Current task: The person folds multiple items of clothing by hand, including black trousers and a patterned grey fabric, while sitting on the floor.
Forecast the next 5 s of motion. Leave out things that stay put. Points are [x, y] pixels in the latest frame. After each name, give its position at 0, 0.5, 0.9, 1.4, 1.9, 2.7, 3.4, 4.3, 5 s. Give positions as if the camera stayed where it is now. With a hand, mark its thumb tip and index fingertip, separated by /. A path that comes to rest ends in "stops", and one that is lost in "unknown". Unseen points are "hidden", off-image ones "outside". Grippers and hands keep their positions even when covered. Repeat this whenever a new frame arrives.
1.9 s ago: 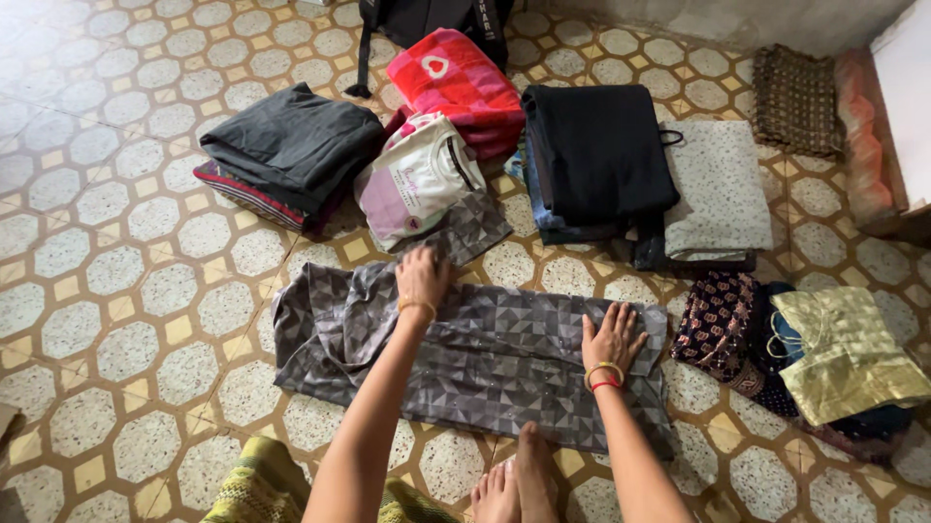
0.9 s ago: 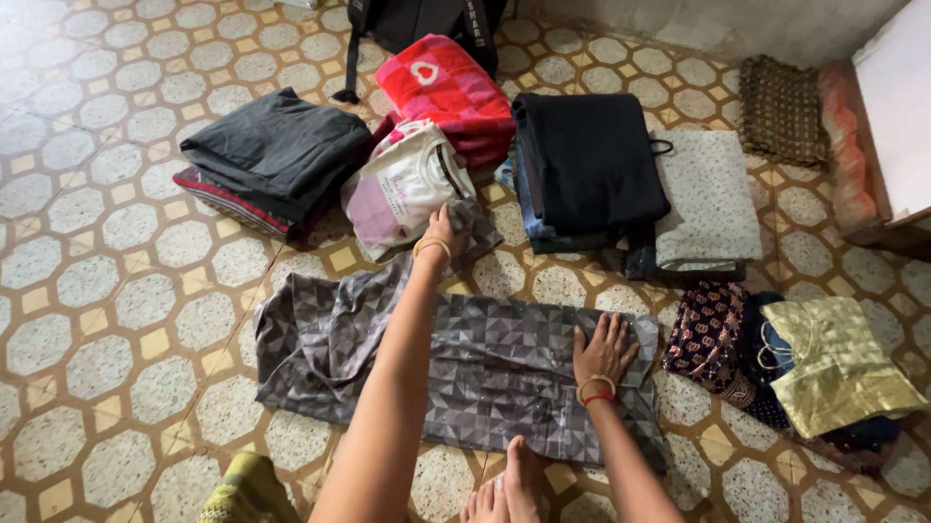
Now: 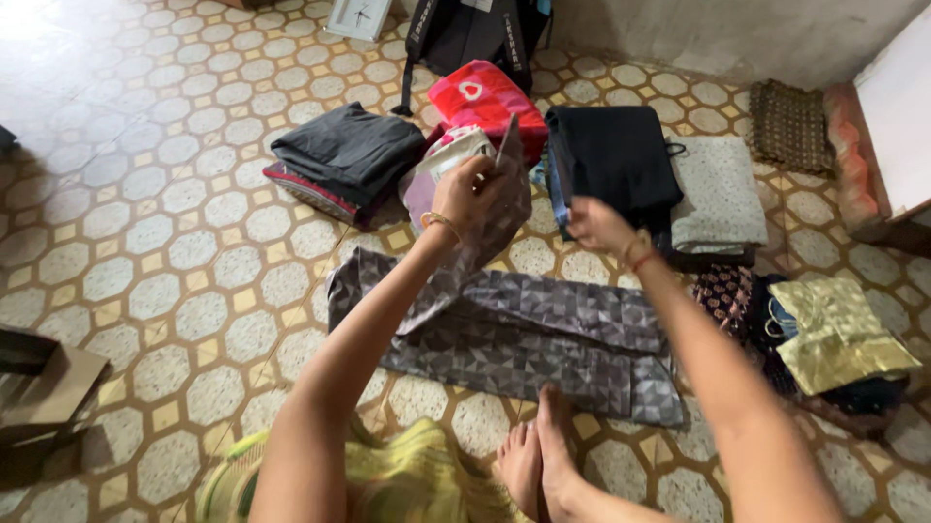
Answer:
grey geometric-patterned shirt: [495, 328] [501, 351] [501, 342] [500, 323] [500, 326] [497, 339] [496, 331] [501, 333] [494, 336]
left hand: [505, 183]/[496, 170] [517, 231]/[516, 221] [464, 281]/[459, 272] [417, 243]/[416, 239] [432, 249]/[431, 246] [483, 334]/[486, 317] [463, 255]/[464, 238] [449, 259]/[445, 239] [460, 297]/[435, 273]
right hand: [575, 214]/[576, 212] [574, 237]/[561, 225] [595, 231]/[590, 226] [610, 216]/[605, 210] [612, 251]/[604, 249] [609, 318]/[616, 331] [598, 229]/[594, 222] [636, 342]/[640, 356] [610, 308]/[634, 308]

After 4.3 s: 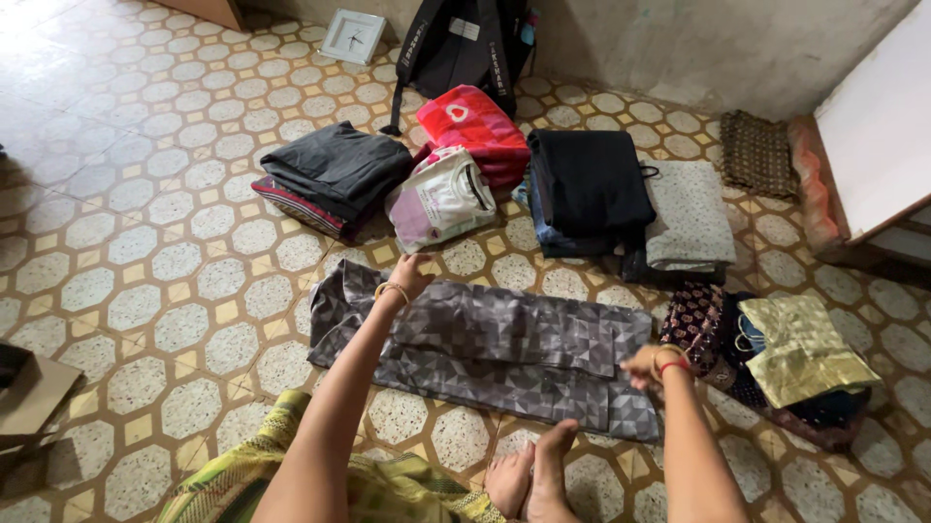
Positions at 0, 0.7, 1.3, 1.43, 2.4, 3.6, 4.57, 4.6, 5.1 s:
grey geometric-patterned shirt: [483, 349] [479, 345] [479, 338] [476, 337] [474, 332] stops
left hand: [433, 276]/[429, 256] [443, 314]/[419, 290] [366, 276]/[338, 264] [347, 280]/[322, 275] [348, 261]/[331, 260] [449, 300]/[433, 277] stops
right hand: [614, 357]/[618, 371] [589, 325]/[612, 325] [592, 316]/[615, 306] [597, 318]/[622, 309] [634, 305]/[645, 313] [591, 322]/[613, 307] stops

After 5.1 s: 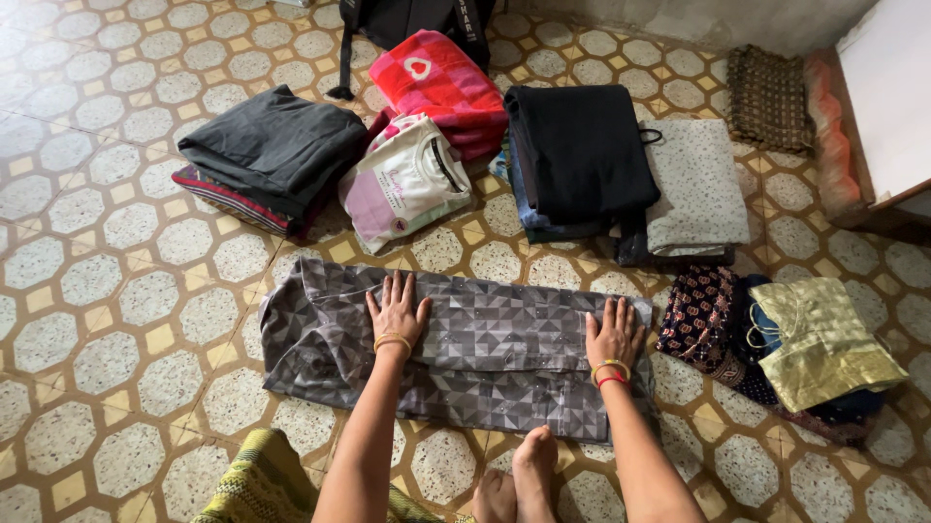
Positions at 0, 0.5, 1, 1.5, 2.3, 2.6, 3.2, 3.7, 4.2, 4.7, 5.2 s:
grey geometric-patterned shirt: [461, 352] [461, 352] [461, 352] [454, 335] [448, 334] [449, 333] [487, 333] [433, 331] stops
left hand: [428, 299]/[408, 273] [428, 298]/[408, 272] [425, 296]/[404, 271] [426, 290]/[405, 265] [425, 290]/[403, 266] [424, 289]/[401, 264] [526, 340]/[512, 303] [459, 293]/[466, 294] [468, 296]/[458, 287] [482, 313]/[465, 290] [472, 316]/[468, 319]
right hand: [589, 313]/[611, 295] [590, 314]/[611, 296] [585, 298]/[607, 278] [639, 305]/[650, 313] [613, 310]/[646, 326] [596, 311]/[628, 326] [647, 302]/[659, 317] [497, 311]/[502, 294] [520, 331]/[523, 325] [511, 346]/[512, 339] [511, 329]/[512, 323]

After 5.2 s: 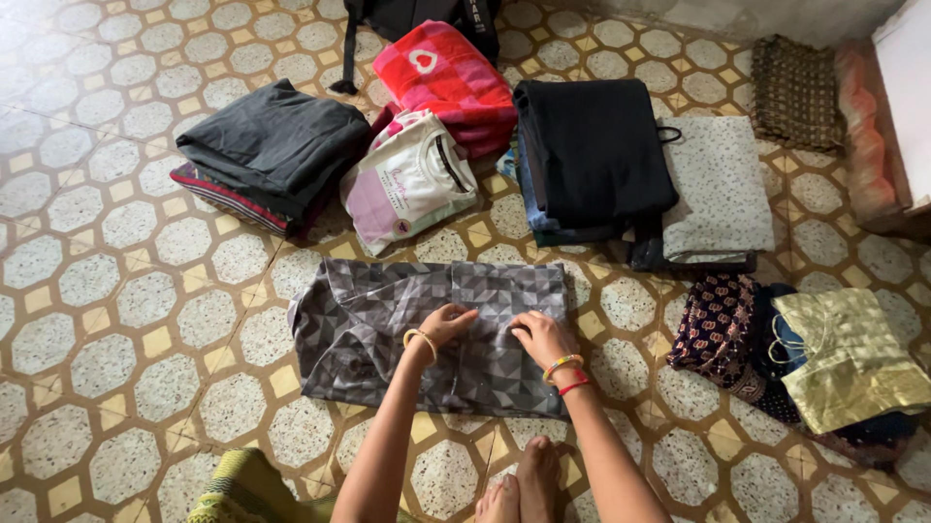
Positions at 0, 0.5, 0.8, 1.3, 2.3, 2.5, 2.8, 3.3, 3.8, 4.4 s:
left hand: [473, 316]/[469, 319] [461, 322]/[455, 324] [461, 323]/[452, 323] [466, 374]/[449, 382] [472, 328]/[446, 330] [472, 321]/[454, 318] [471, 320]/[451, 293] [461, 321]/[439, 283] [501, 329]/[485, 296] [497, 335]/[483, 297]
right hand: [514, 330]/[515, 324] [521, 321]/[522, 316] [561, 310]/[564, 306] [564, 321]/[568, 331] [555, 315]/[573, 337] [555, 314]/[572, 336] [561, 305]/[577, 333] [560, 307]/[573, 330] [496, 302]/[513, 271] [462, 307]/[475, 275]

